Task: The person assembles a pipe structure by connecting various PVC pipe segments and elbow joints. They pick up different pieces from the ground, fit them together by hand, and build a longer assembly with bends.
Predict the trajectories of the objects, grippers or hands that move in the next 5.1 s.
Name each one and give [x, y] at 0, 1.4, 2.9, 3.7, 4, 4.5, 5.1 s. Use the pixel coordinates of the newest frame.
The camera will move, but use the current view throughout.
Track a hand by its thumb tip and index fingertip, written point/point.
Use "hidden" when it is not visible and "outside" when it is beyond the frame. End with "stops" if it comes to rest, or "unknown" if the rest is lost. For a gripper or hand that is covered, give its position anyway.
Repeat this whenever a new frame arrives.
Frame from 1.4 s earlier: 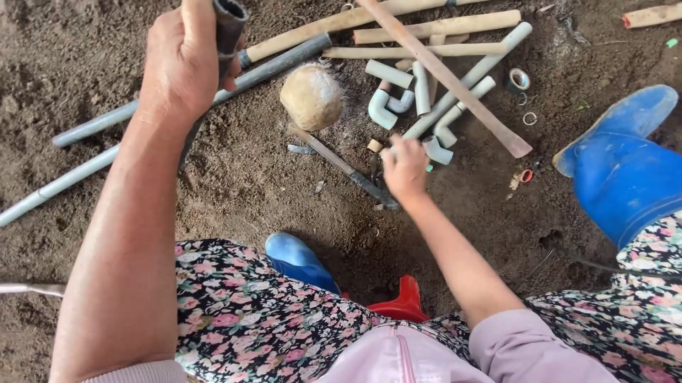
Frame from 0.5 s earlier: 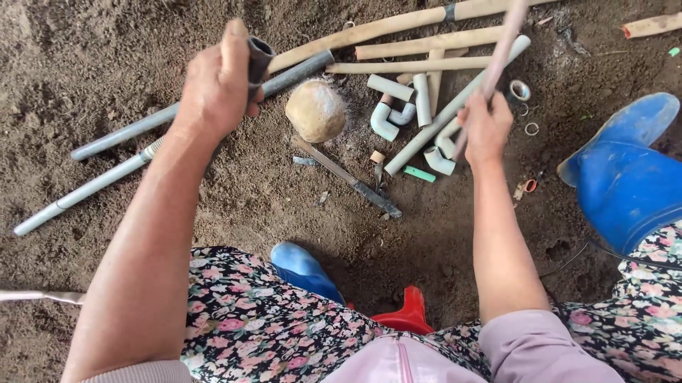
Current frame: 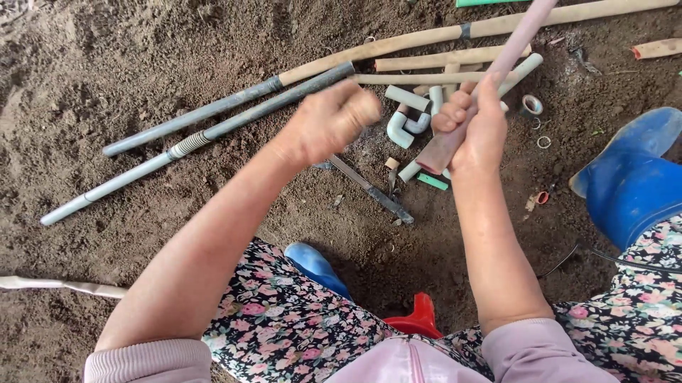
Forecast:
dark gray pipe: hidden [289, 43] [381, 124] [279, 169] [268, 166] [257, 165] [248, 149]
pinkish tan pipe with flared end: [492, 80] [384, 39] [559, 68] [551, 74] [545, 77] [533, 80] [548, 93]
left hand: [386, 97]/[372, 113] [340, 51]/outside [391, 145]/[390, 118] [388, 149]/[383, 131] [376, 148]/[376, 125] [365, 146]/[367, 132] [365, 133]/[361, 120]
right hand: [496, 73]/[466, 87] [454, 122]/[451, 107] [489, 90]/[475, 81] [455, 103]/[467, 81] [440, 106]/[451, 85] [428, 112]/[438, 99] [453, 89]/[449, 96]

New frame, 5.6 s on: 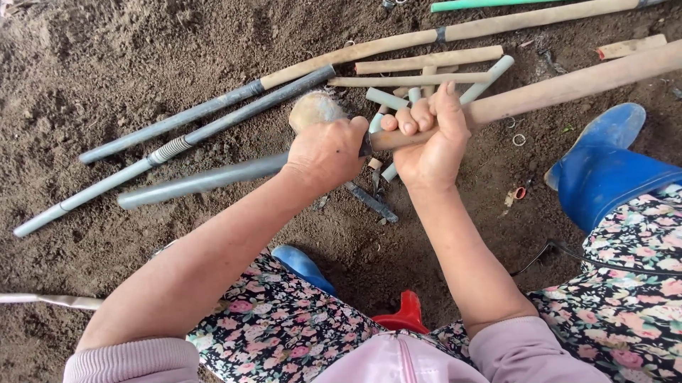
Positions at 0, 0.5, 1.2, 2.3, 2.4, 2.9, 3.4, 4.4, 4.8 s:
dark gray pipe: [243, 172] [230, 173] [170, 184] [92, 198] [96, 193] [92, 192] [89, 190] [88, 186] [104, 190]
pinkish tan pipe with flared end: [524, 99] [521, 100] [450, 98] [364, 109] [365, 109] [365, 111] [359, 110] [343, 109] [364, 110]
left hand: [361, 155]/[354, 143] [353, 151]/[344, 140] [297, 174]/[301, 164] [231, 158]/[235, 157] [233, 158]/[238, 153] [227, 160]/[234, 156] [220, 157]/[227, 152] [211, 155]/[218, 148] [225, 158]/[230, 149]
right hand: [452, 82]/[437, 119] [417, 88]/[412, 120] [433, 108]/[432, 92] [450, 87]/[451, 84] [454, 89]/[452, 79] [449, 85]/[452, 87] [481, 80]/[488, 76] [446, 85]/[452, 79] [434, 97]/[436, 81]

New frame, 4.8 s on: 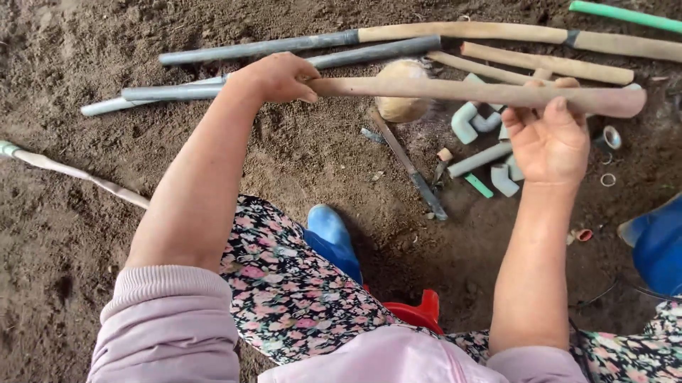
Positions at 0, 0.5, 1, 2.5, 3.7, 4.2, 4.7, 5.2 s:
dark gray pipe: [202, 91] [144, 94] [188, 119] [245, 116] [266, 114] [258, 113] stops
pinkish tan pipe with flared end: [474, 93] [370, 104] [357, 125] [368, 95] [382, 112] [380, 108] [377, 111] [382, 115]
light gray straight pipe: [492, 154] [492, 154] [492, 154] [492, 154] outside outside outside outside
left hand: [316, 98]/[321, 92] [376, 123]/[371, 101] [408, 141]/[410, 120] [393, 112]/[408, 82] [454, 120]/[469, 88] [462, 116]/[469, 95] [463, 119]/[473, 97] [467, 126]/[493, 96]
right hand: [556, 101]/[565, 85] [457, 114]/[452, 109] [429, 128]/[430, 117] [463, 148]/[477, 142] [624, 109]/[618, 114] [611, 96]/[623, 92] [593, 97]/[599, 94] [586, 101]/[591, 104]

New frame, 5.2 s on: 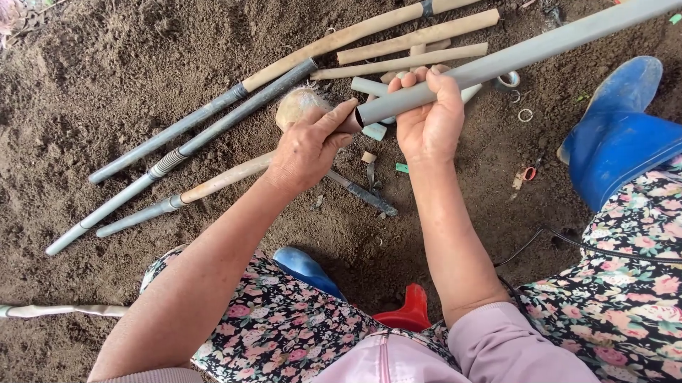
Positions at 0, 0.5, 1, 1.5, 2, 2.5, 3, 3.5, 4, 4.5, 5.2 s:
light gray straight pipe: [517, 56] [517, 56] [483, 59] [506, 60] [508, 62] [511, 63] [500, 79] [512, 81] [501, 78] [510, 77] [515, 74]
left hand: [348, 135]/[354, 102] [349, 133]/[355, 102] [346, 133]/[354, 108] [347, 127]/[344, 109] [356, 146]/[346, 113] [353, 132]/[339, 104] [351, 127]/[344, 93] [350, 125]/[341, 88] [345, 128]/[340, 92] [345, 127]/[343, 99] [350, 130]/[350, 104]
right hand: [429, 74]/[435, 75] [428, 75]/[436, 74] [422, 77]/[432, 67] [420, 79]/[426, 77] [419, 82]/[419, 84] [419, 79]/[424, 77] [415, 82]/[425, 83] [418, 83]/[429, 83] [416, 83]/[424, 86] [416, 89]/[429, 81] [415, 87]/[431, 83]

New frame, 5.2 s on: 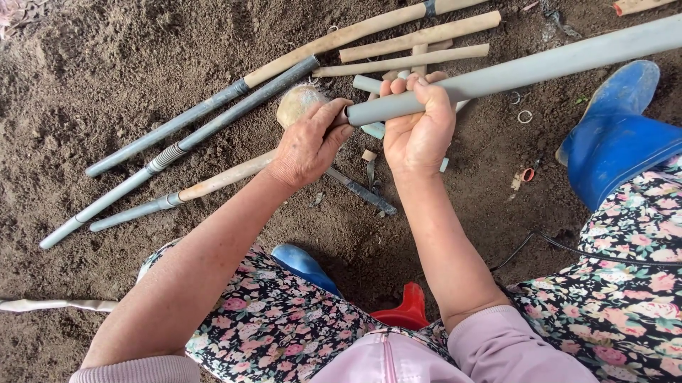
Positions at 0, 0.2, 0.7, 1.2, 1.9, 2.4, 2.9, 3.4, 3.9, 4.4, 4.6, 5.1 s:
dark gray pipe: [135, 213] [137, 213] [136, 211] [134, 212] [138, 211] [137, 210] [137, 210] [138, 208] [138, 206] [141, 203] [145, 197] [152, 186]
pinkish tan pipe with flared end: [263, 162] [260, 165] [254, 169] [248, 175] [247, 176] [253, 172] [255, 171] [260, 168] [259, 170] [267, 163] [267, 158] [265, 145]
light gray straight pipe: [515, 73] [513, 71] [511, 70] [509, 74] [508, 74] [506, 75] [511, 73] [509, 67] [476, 60] [506, 70] [520, 91] [526, 98]
left hand: [350, 126]/[351, 101] [340, 120]/[349, 102] [339, 120]/[351, 105] [349, 120]/[360, 108] [351, 117]/[360, 106] [348, 124]/[350, 118] [356, 132]/[352, 121] [360, 135]/[355, 122] [352, 141]/[344, 126] [355, 148]/[352, 111] [351, 142]/[350, 106] [346, 128]/[341, 96]
right hand: [416, 84]/[432, 80] [414, 81]/[430, 79] [421, 82]/[433, 84] [426, 86]/[436, 87] [424, 86]/[433, 86] [427, 88]/[433, 89] [426, 88]/[434, 90] [426, 85]/[429, 87] [415, 84]/[424, 74] [444, 96]/[447, 96] [456, 129]/[473, 126] [425, 133]/[445, 113]

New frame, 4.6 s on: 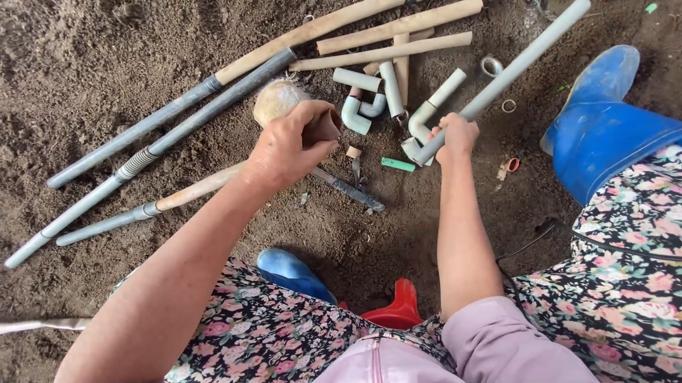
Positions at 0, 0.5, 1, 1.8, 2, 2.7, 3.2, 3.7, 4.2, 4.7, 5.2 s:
dark gray pipe: [108, 224] [115, 212] [112, 205] [100, 210] [91, 225] [75, 247] [70, 253] [75, 250] [85, 232] [97, 195] [108, 179]
pinkish tan pipe with flared end: [243, 169] [240, 156] [231, 151] [224, 155] [220, 156] [221, 155] [224, 163] [227, 168] [223, 169] [228, 156] [234, 151]
short white pipe with elbow: [432, 104] [450, 82] [484, 84] [446, 72] stops
thin tan pipe: [382, 53] [382, 53] [382, 53] [390, 72] [434, 15] [485, 19] [498, 55] [487, 44] [541, 60] [536, 78] [536, 78]
left hand: [333, 147]/[329, 109] [326, 133]/[319, 98] [316, 126]/[307, 82] [315, 127]/[303, 92] [311, 126]/[300, 86] [314, 109]/[302, 82] [321, 124]/[306, 94] [325, 130]/[317, 106] [323, 139]/[311, 113] stops
right hand: [439, 122]/[455, 118] [408, 127]/[427, 106] [432, 107]/[449, 91] [448, 78]/[442, 80] [472, 59]/[470, 60] [369, 53]/[379, 47] [361, 65]/[368, 72] [329, 104]/[341, 89] [458, 63]/[456, 70] [445, 36]/[436, 19] [431, 48]/[421, 38]

